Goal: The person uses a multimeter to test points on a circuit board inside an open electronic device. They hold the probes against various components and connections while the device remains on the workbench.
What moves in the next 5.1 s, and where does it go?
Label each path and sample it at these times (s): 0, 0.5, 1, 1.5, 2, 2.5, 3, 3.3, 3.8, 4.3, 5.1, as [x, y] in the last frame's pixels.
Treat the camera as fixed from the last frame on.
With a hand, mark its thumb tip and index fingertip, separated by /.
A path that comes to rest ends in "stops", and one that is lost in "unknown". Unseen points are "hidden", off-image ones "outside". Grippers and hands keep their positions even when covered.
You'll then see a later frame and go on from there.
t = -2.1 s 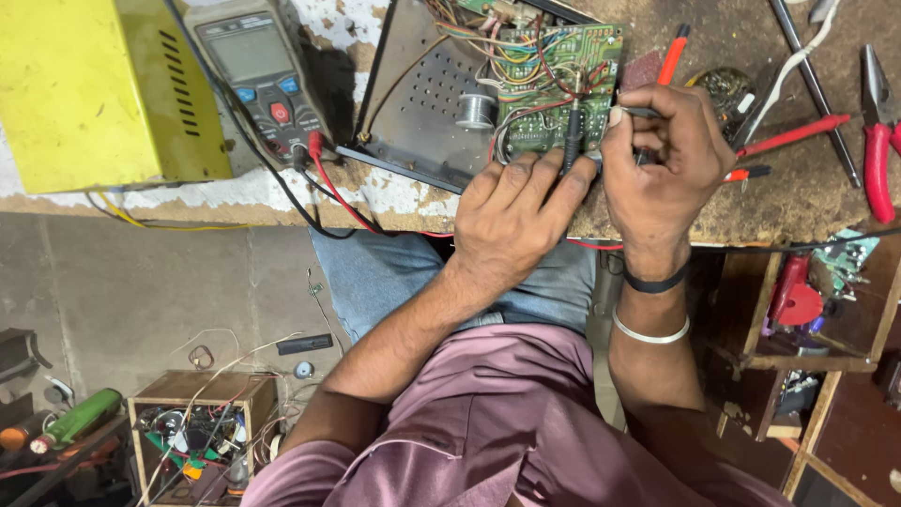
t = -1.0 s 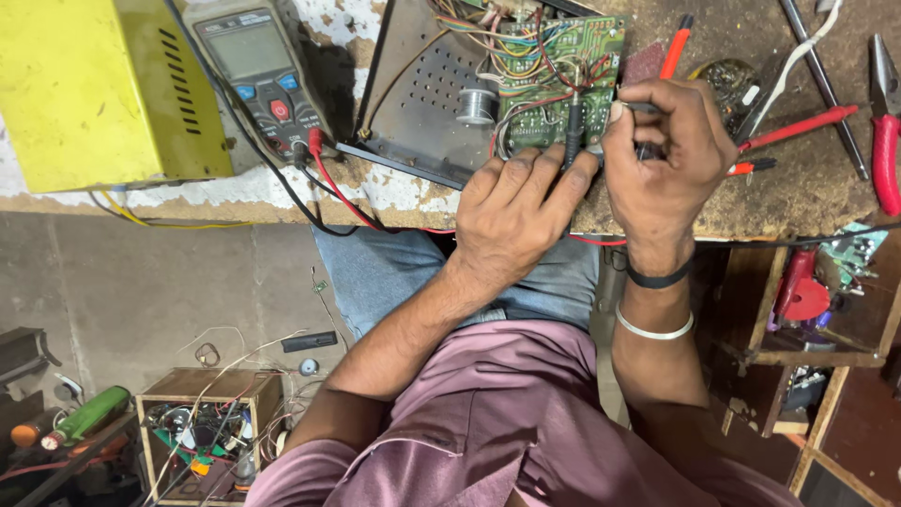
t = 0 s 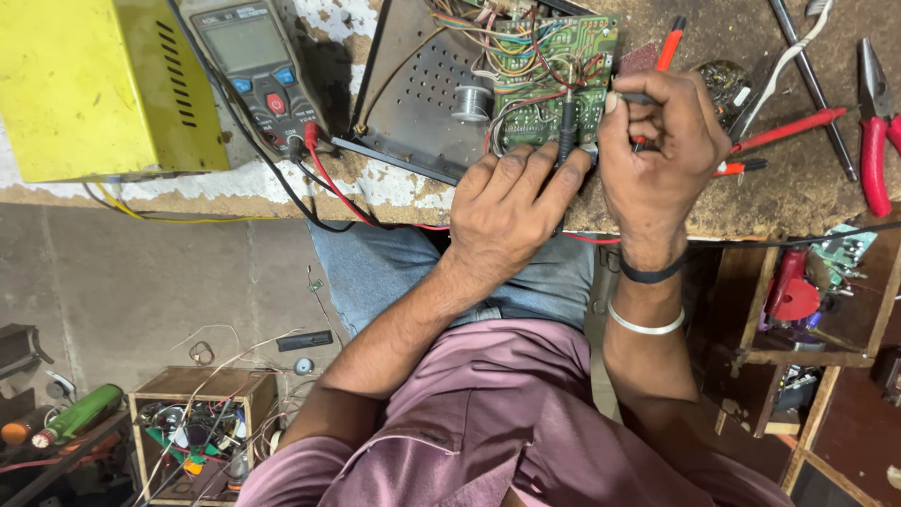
black test probe with thin metal tip: [636, 97] [637, 95] [638, 95] [637, 97] [637, 98] [639, 100] [658, 104] [659, 109] [650, 112] [647, 107] [646, 106]
right hand: [618, 98]/[626, 91] [617, 101]/[625, 92] [615, 90]/[626, 80] [614, 92]/[623, 88] [616, 93]/[624, 90] [616, 97]/[626, 86] [632, 97]/[652, 87] [627, 102]/[654, 86] [623, 109]/[641, 101] [626, 102]/[631, 93] [622, 99]/[628, 89]

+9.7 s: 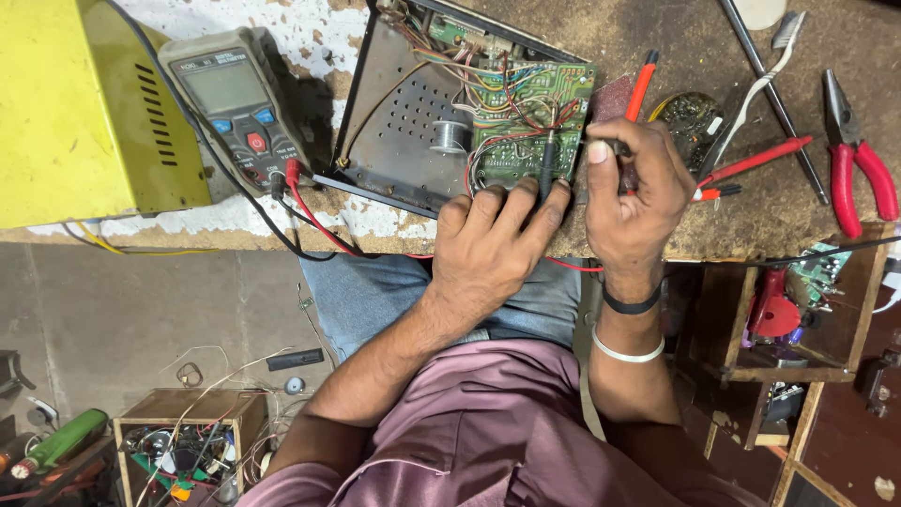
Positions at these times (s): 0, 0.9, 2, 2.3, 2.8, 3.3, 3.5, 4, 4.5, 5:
black test probe with thin metal tip: [617, 146] [635, 160] [618, 160] [622, 160] [630, 160] [625, 159] [626, 158] [625, 148] stops
right hand: [598, 139]/[599, 133] [609, 146]/[617, 133] [594, 144]/[597, 135] [598, 148]/[598, 136] [605, 145]/[608, 133] [600, 147]/[604, 135] [600, 145]/[605, 134] stops

